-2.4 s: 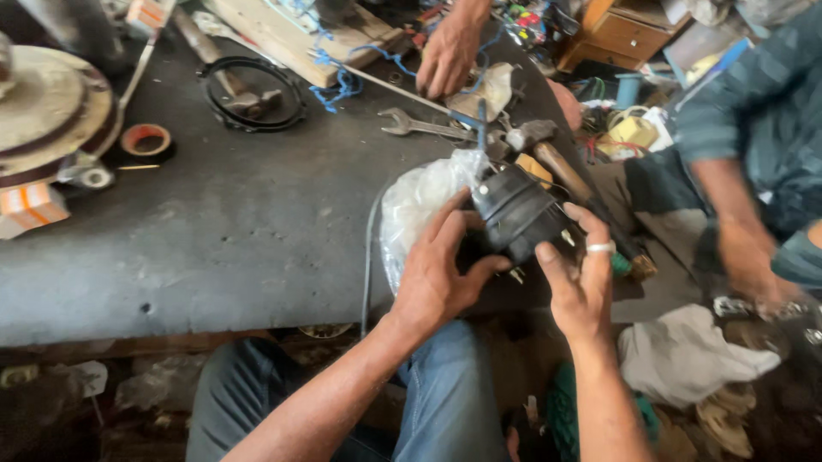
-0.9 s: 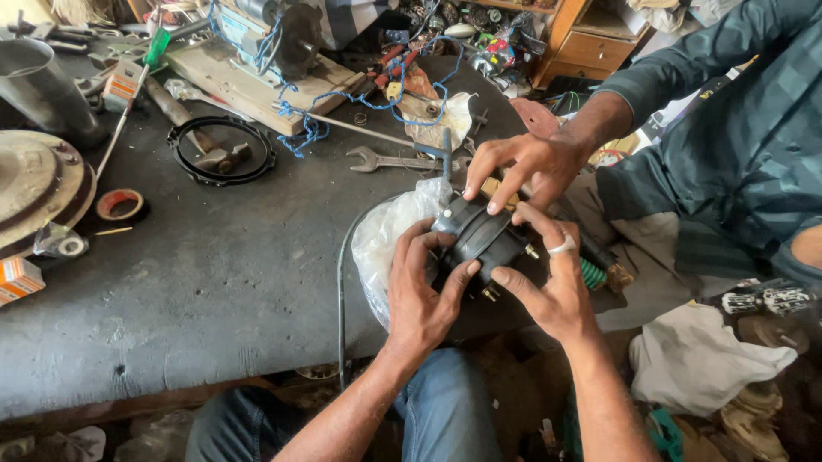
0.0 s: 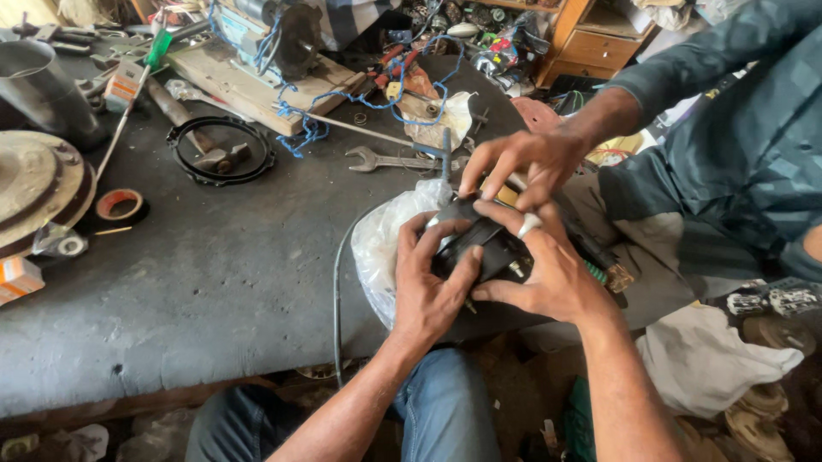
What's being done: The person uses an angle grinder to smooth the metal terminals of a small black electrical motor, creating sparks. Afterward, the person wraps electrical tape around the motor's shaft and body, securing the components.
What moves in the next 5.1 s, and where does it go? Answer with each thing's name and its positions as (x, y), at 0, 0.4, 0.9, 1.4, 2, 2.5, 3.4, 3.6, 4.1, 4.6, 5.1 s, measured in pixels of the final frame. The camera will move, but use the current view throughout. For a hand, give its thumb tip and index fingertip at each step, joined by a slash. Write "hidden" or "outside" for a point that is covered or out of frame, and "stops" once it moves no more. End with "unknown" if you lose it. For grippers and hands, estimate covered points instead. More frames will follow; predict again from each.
small black electric motor with cable: (479, 244) (469, 243) (459, 246) (455, 243) (450, 242) (447, 249) (445, 259) (441, 261) stops
left hand: (475, 255)/(458, 224) (441, 279)/(421, 229) (440, 270)/(430, 240) (422, 287)/(410, 256) (418, 282)/(397, 231) (413, 291)/(400, 233) (438, 323)/(399, 222) (438, 322)/(398, 223) (437, 327)/(400, 225) (437, 327)/(402, 229) (431, 303)/(397, 224)
right hand: (475, 296)/(486, 205) (475, 293)/(495, 205) (492, 285)/(467, 219) (491, 280)/(479, 215) (518, 241)/(478, 211) (511, 238)/(480, 218) (502, 236)/(472, 223) (499, 237)/(470, 224) (490, 253)/(469, 233) (490, 284)/(510, 210) (471, 317)/(503, 262)

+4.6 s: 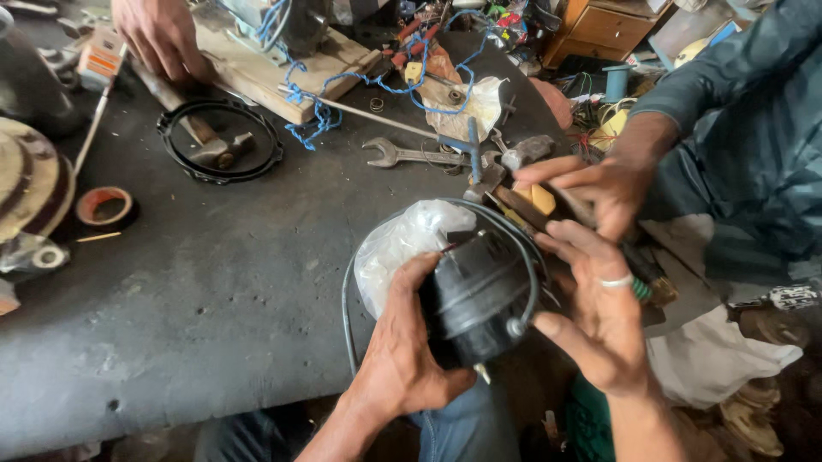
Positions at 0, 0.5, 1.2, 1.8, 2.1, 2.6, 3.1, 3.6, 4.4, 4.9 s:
small black electric motor with cable: (475, 299) (480, 301) (480, 294) (467, 316) (443, 322) (432, 318) (429, 260) (426, 267) (425, 264) (428, 287)
left hand: (470, 366)/(430, 251) (469, 346)/(428, 250) (459, 323)/(422, 253) (478, 373)/(400, 247) (465, 368)/(400, 191) (431, 258)/(401, 182) (395, 250)/(382, 210) (421, 316)/(385, 263) (410, 305)/(381, 274) (413, 296)/(385, 263)
right hand: (539, 321)/(563, 232) (516, 360)/(557, 298) (502, 347)/(489, 305) (483, 367)/(538, 294) (480, 329)/(493, 286) (500, 306)/(498, 280) (475, 256)/(481, 229) (466, 296)/(484, 235) (449, 327)/(479, 257) (435, 352)/(472, 285)

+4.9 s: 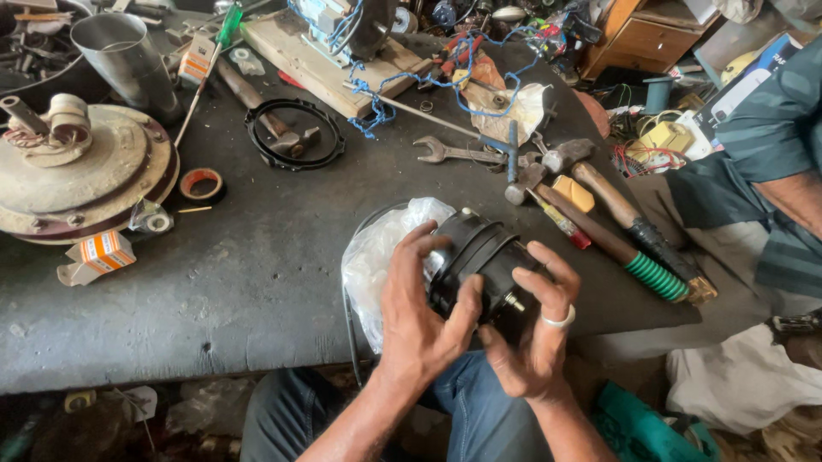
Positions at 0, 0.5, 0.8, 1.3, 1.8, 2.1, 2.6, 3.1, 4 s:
small black electric motor with cable: (482, 271) (485, 284) (499, 290) (488, 298) (479, 284) (479, 271) (477, 260) (495, 255) (506, 249)
left hand: (467, 277)/(445, 247) (484, 271)/(465, 240) (518, 259)/(494, 231) (485, 274)/(468, 246) (451, 299)/(432, 276) (447, 303)/(426, 285) (472, 323)/(413, 261) (516, 295)/(458, 185) (504, 239)/(483, 217)
right hand: (484, 329)/(522, 272) (466, 343)/(506, 300) (448, 356)/(510, 316) (449, 348)/(514, 319) (454, 334)/(527, 307) (466, 320)/(540, 282) (491, 300)/(543, 232) (545, 269)/(548, 245) (542, 260)/(541, 235)

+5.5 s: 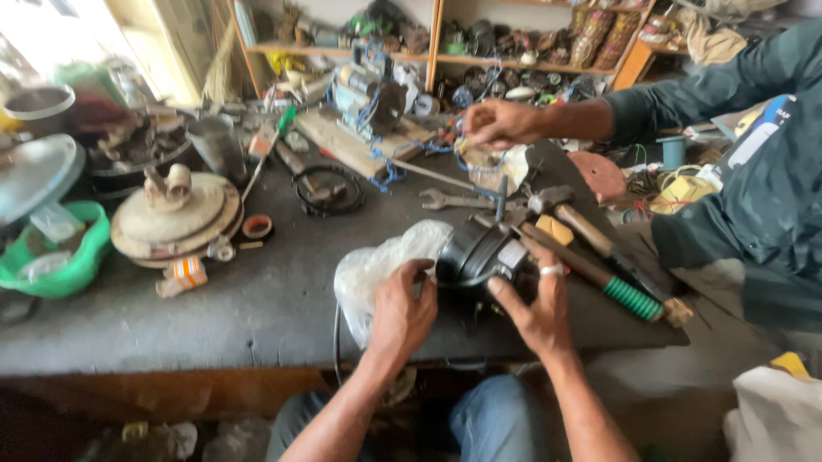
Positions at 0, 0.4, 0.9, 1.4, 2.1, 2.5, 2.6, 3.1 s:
small black electric motor with cable: (480, 261) (486, 276) (496, 260) (490, 262) (554, 276) (541, 286) (539, 279) (522, 272)
white translucent plastic bag: (375, 269) (375, 269) (375, 269) (375, 269) (463, 256) (452, 257) (468, 274) (435, 198)
left hand: (433, 276)/(429, 259) (499, 318)/(441, 240) (503, 307)/(445, 238) (501, 309)/(440, 241) (529, 313)/(558, 267) (538, 251)/(546, 224) (517, 221)/(530, 205) (421, 182)/(421, 162)
right hand: (494, 282)/(525, 239) (531, 308)/(549, 263) (565, 279)/(568, 277) (568, 286)/(628, 260) (580, 286)/(581, 257) (592, 292)/(583, 260) (604, 290)/(588, 255) (555, 279)/(566, 229)

